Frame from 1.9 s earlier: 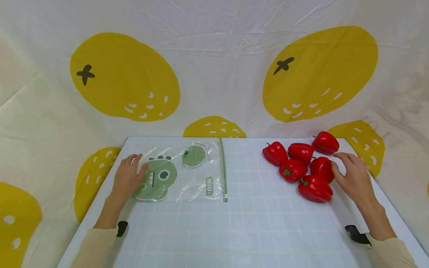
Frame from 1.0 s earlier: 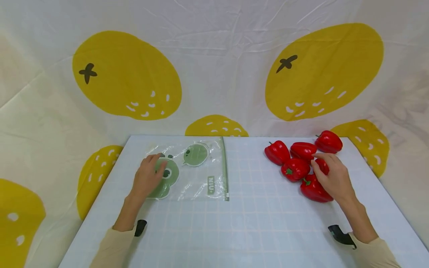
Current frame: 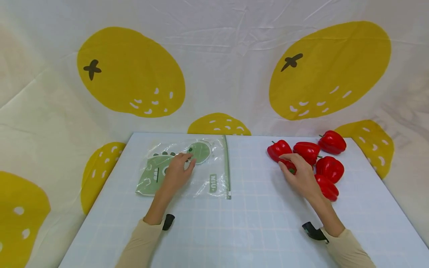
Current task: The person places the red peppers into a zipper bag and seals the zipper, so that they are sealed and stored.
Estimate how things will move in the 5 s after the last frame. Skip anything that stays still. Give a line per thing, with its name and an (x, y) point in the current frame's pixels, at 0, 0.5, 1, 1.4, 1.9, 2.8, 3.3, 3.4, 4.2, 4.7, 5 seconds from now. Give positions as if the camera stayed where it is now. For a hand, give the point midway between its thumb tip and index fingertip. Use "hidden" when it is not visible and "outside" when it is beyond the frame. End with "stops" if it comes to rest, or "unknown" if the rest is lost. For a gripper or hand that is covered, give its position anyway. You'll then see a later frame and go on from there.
left hand: (193, 159) (206, 162) (218, 163) (225, 165) (227, 168) (223, 172) (222, 173) (222, 174) (223, 174) (221, 174) (216, 173)
right hand: (281, 163) (264, 166) (250, 165) (244, 164) (240, 165) (236, 168) (232, 173) stops

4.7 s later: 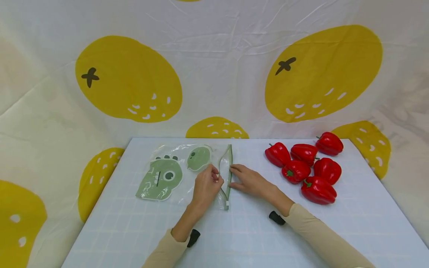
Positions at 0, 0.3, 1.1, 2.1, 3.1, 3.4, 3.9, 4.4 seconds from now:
red bell pepper: (278, 154) (278, 154) (278, 154) (278, 154) (276, 155) (273, 154) (261, 155) (245, 159)
right hand: (230, 179) (229, 179) (236, 178) (258, 153) (273, 151) (272, 150) (263, 150) (249, 153)

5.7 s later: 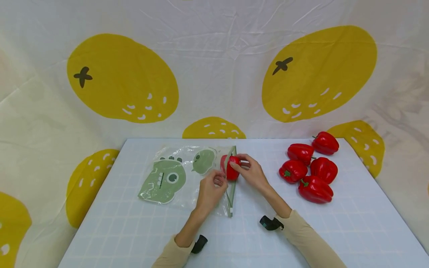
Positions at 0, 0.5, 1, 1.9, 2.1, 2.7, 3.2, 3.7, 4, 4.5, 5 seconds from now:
red bell pepper: (231, 167) (231, 167) (225, 166) (214, 163) (212, 162) (206, 162) stops
right hand: (233, 160) (235, 160) (230, 162) (221, 160) (218, 159) (214, 159) (227, 159) (239, 157) (248, 156) (265, 157) (283, 163)

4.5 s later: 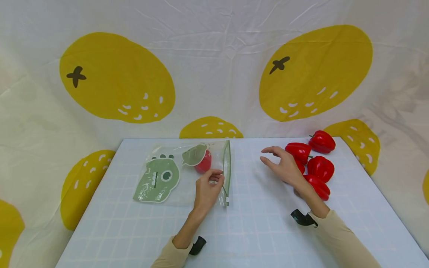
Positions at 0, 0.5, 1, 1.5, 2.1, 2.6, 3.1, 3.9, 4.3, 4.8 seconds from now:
red bell pepper: (290, 171) (290, 171) (289, 171) (288, 171) (285, 168) (275, 163) (265, 156) (246, 156) (237, 159) (230, 162)
right hand: (262, 157) (280, 163) (287, 171) (289, 173) (286, 168) (278, 160) (270, 152) (252, 152) (243, 154) (236, 156)

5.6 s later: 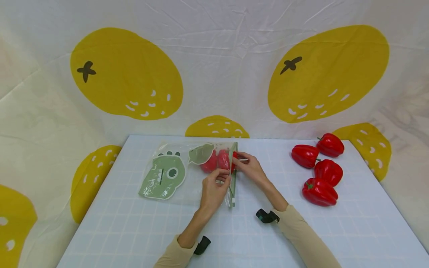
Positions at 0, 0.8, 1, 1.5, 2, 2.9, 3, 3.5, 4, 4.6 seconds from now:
red bell pepper: (227, 161) (219, 161) (218, 161) (212, 161) stops
right hand: (233, 156) (229, 160) (228, 160) (225, 161) (225, 161) (242, 164) (244, 164) (257, 163) (275, 164) (295, 172)

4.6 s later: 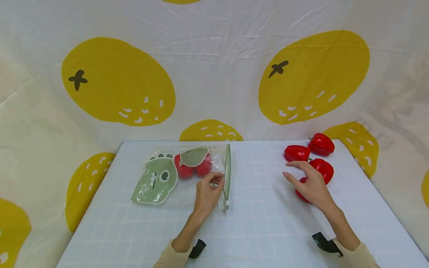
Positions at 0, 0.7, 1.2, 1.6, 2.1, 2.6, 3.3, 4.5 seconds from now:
red bell pepper: (310, 191) (311, 190) (311, 190) (311, 190) (307, 189) (294, 178) (280, 168) (248, 164)
right hand: (286, 172) (300, 186) (305, 191) (306, 192) (306, 190) (298, 178) (287, 165) (255, 160)

